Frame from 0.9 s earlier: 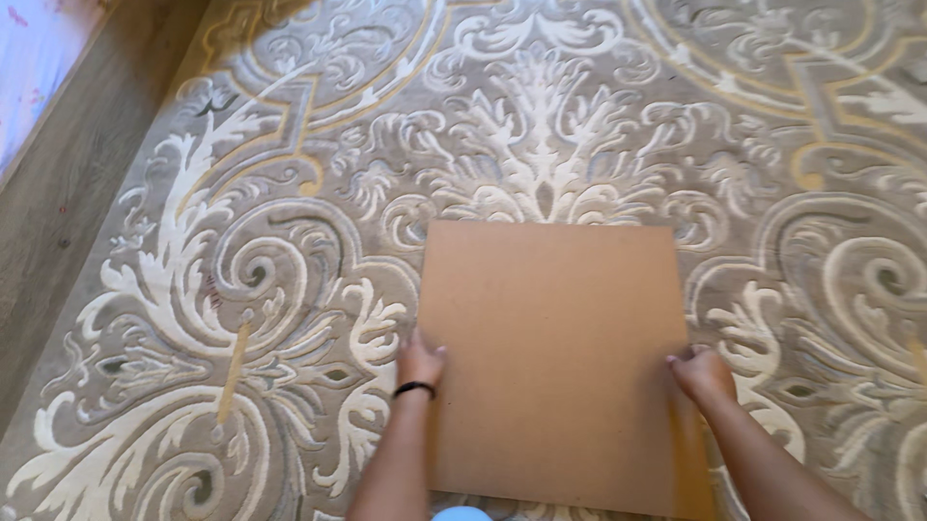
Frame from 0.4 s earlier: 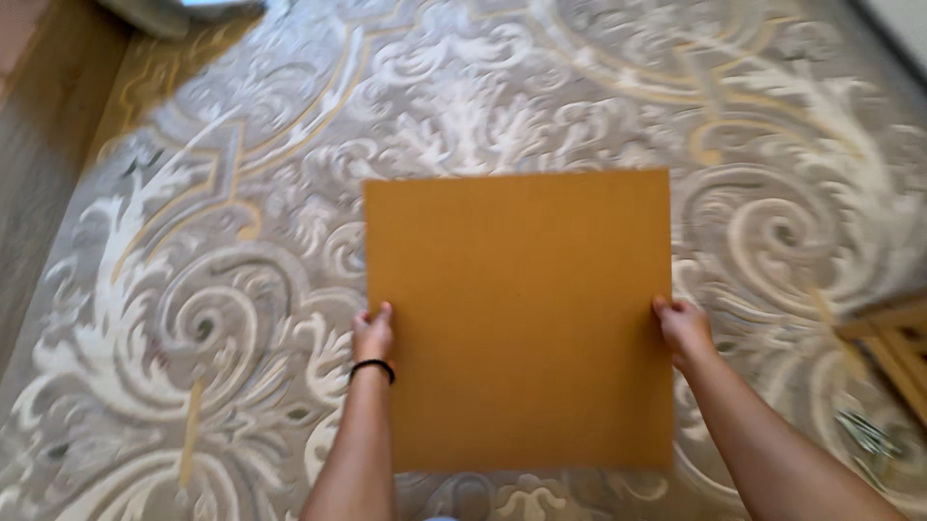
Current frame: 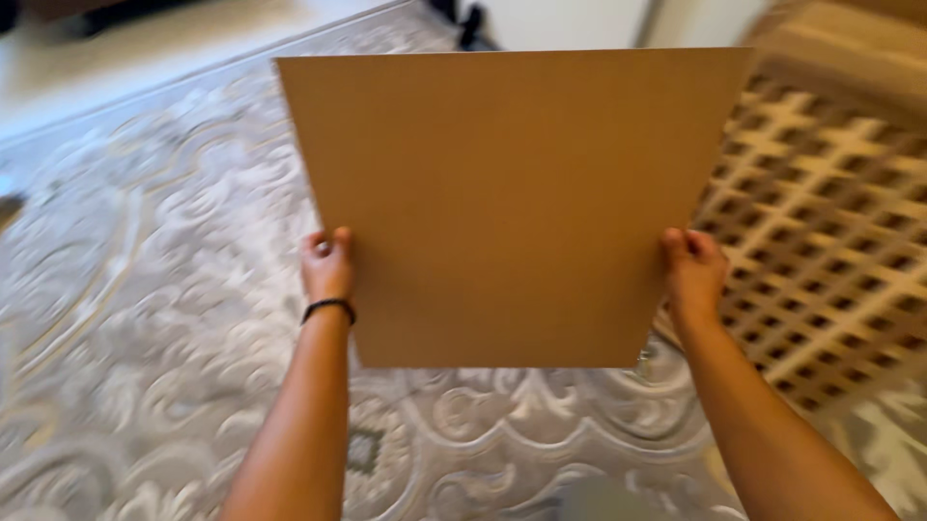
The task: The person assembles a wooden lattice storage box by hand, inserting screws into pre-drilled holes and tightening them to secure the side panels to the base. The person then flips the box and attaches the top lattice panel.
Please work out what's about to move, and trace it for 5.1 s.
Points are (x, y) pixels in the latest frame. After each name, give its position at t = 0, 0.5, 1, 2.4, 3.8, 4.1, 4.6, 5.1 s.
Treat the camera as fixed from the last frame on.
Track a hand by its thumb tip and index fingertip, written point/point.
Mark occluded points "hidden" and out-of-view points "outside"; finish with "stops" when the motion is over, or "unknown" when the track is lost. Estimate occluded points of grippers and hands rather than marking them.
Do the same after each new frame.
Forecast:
square brown fiberboard panel: (507, 220) (753, 257) (743, 270) (762, 267) (762, 267) (762, 267) (769, 270) (781, 231)
left hand: (346, 233)/(326, 238) (593, 202)/(576, 197) (599, 217)/(577, 205) (527, 279)/(523, 305) (607, 241)/(590, 238) (607, 214)/(588, 206) (612, 218)/(587, 195) (585, 182)/(563, 171)
right hand: (672, 238)/(674, 241) (903, 352)/(900, 361) (864, 354)/(873, 369) (834, 422)/(805, 448) (733, 473)/(736, 467) (765, 454)/(791, 453) (836, 385)/(863, 391) (866, 333)/(894, 334)

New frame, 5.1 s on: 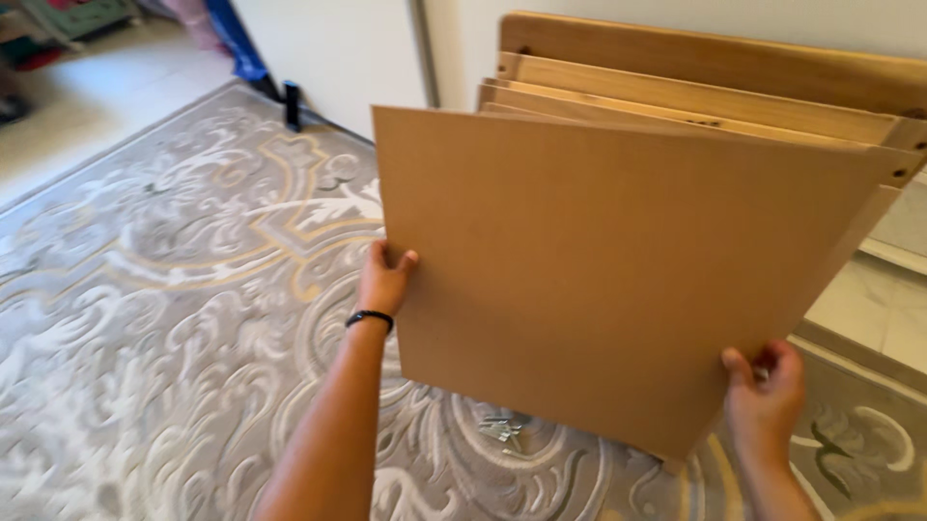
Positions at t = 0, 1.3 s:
square brown fiberboard panel: (587, 289) outside
left hand: (412, 254)/(391, 245) outside
right hand: (726, 351)/(753, 345) (357, 436)/(373, 407)

